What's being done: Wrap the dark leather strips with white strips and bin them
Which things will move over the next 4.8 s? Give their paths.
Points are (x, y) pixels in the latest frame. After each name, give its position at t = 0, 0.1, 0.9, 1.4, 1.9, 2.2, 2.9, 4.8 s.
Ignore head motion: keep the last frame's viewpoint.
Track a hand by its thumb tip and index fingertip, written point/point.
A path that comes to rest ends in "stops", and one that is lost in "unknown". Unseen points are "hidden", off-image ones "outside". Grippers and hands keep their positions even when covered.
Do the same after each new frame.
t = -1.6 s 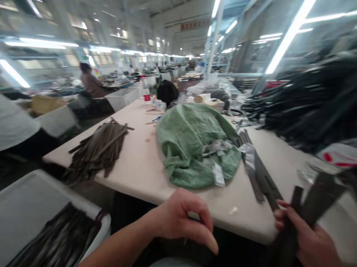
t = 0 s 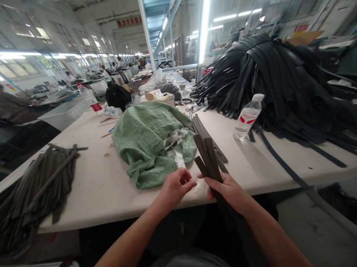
dark leather strip: (212, 185) (207, 185) (209, 198) (202, 191) (199, 185) (191, 183) (177, 182) hidden
dark leather strip: (211, 169) (206, 170) (212, 189) (200, 186) (209, 187) (201, 186) (189, 186) (221, 162)
dark leather strip: (215, 169) (211, 170) (221, 196) (206, 191) (216, 189) (208, 187) (196, 188) (226, 155)
translucent white strip: (193, 180) (190, 182) (178, 161) (180, 163) (187, 161) (180, 161) (182, 185) hidden
left hand: (196, 183)/(189, 182) (196, 190)/(190, 184) (176, 160)/(178, 164) (190, 170)/(191, 173) (200, 182)/(203, 187) (186, 170)/(190, 170) (164, 165)/(168, 160) (7, 247)/(11, 244)
right hand: (205, 177)/(199, 175) (200, 176)/(194, 176) (207, 201)/(206, 211) (196, 190)/(196, 197) (203, 195)/(203, 206) (196, 191)/(195, 200) (184, 193)/(187, 203) (210, 165)/(211, 166)

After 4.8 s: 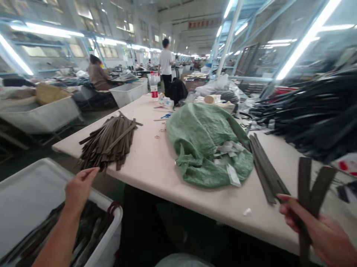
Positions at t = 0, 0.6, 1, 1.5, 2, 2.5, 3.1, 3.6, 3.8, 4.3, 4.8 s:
dark leather strip: (303, 204) (302, 215) (298, 210) (246, 168) (239, 152) (232, 147) (258, 214) (253, 213) (248, 209) (237, 210) (234, 210)
dark leather strip: (316, 200) (314, 218) (308, 214) (249, 167) (242, 151) (235, 147) (279, 222) (272, 223) (268, 222) (250, 220) (246, 217)
translucent white strip: (233, 175) (234, 177) (231, 171) (237, 193) (231, 173) (226, 173) (217, 163) (218, 167) (217, 167) (210, 169) (210, 167)
left hand: (96, 172)/(95, 171) (239, 175)/(231, 169) (233, 167)/(231, 170) (240, 185)/(234, 185) (239, 191)/(233, 189) (244, 205)/(242, 209) (226, 168)/(225, 173) (230, 172)/(227, 175) (229, 171)/(226, 174) (232, 179)/(229, 182) (219, 180)/(225, 189)
right hand: (283, 200)/(278, 200) (290, 208)/(277, 207) (286, 205)/(272, 205) (234, 171)/(233, 175) (230, 156)/(228, 161) (223, 145)/(222, 151) (267, 220)/(247, 225) (260, 221)/(242, 222) (258, 220)/(241, 223) (245, 217)/(228, 221) (238, 218)/(229, 225)

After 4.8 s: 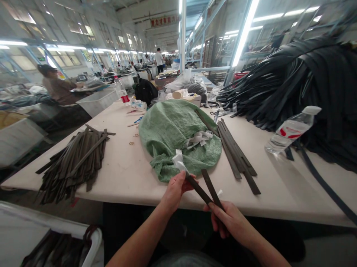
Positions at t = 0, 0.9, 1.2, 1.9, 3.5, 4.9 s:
dark leather strip: (204, 196) (196, 174) (194, 172) (184, 183) hidden hidden
dark leather strip: (216, 199) (214, 192) (210, 192) (200, 193) (266, 163) (272, 166)
translucent white strip: (180, 162) (187, 159) (188, 163) (187, 187) hidden hidden
left hand: (186, 172)/(195, 178) (199, 180)/(202, 178) (192, 171)/(195, 172) (171, 161)/(176, 161) (122, 160)/(122, 161) (204, 150)/(205, 151)
right hand: (207, 202)/(204, 211) (207, 195)/(198, 202) unknown

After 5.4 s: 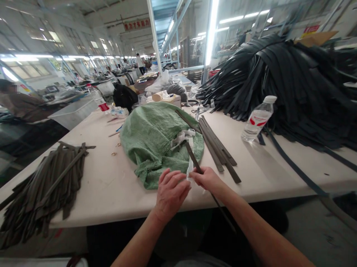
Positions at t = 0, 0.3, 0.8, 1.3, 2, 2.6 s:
dark leather strip: (201, 174) (204, 172) (217, 188) (205, 193) (198, 191) (181, 185)
translucent white strip: (190, 169) (195, 164) (183, 150) (186, 150) (180, 151) (162, 154)
left hand: (187, 186)/(189, 182) (195, 183)/(199, 187) (190, 165)/(190, 167) (189, 160)/(190, 163) (186, 165)/(189, 167) (177, 173)/(183, 173)
right hand: (189, 171)/(194, 177) (193, 175)/(198, 180) (213, 191)/(209, 200) (203, 200)/(202, 212) (196, 197)/(193, 206) (187, 193)/(184, 203)

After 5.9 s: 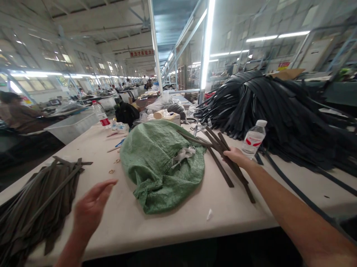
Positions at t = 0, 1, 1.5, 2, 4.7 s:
bunch of dark leather strips: (232, 160) (263, 190) (195, 195) (211, 187) (239, 224)
translucent white strip: hidden (177, 168) (184, 193) (200, 205) (198, 179)
left hand: (112, 183)/(116, 181) (170, 171)/(170, 175) (185, 208)/(192, 205) (205, 250)/(196, 256) (215, 196)/(216, 198)
right hand: (220, 155)/(222, 154) (248, 190)/(245, 195) (184, 196)/(194, 206) (199, 191)/(205, 198) (237, 232)/(233, 241)

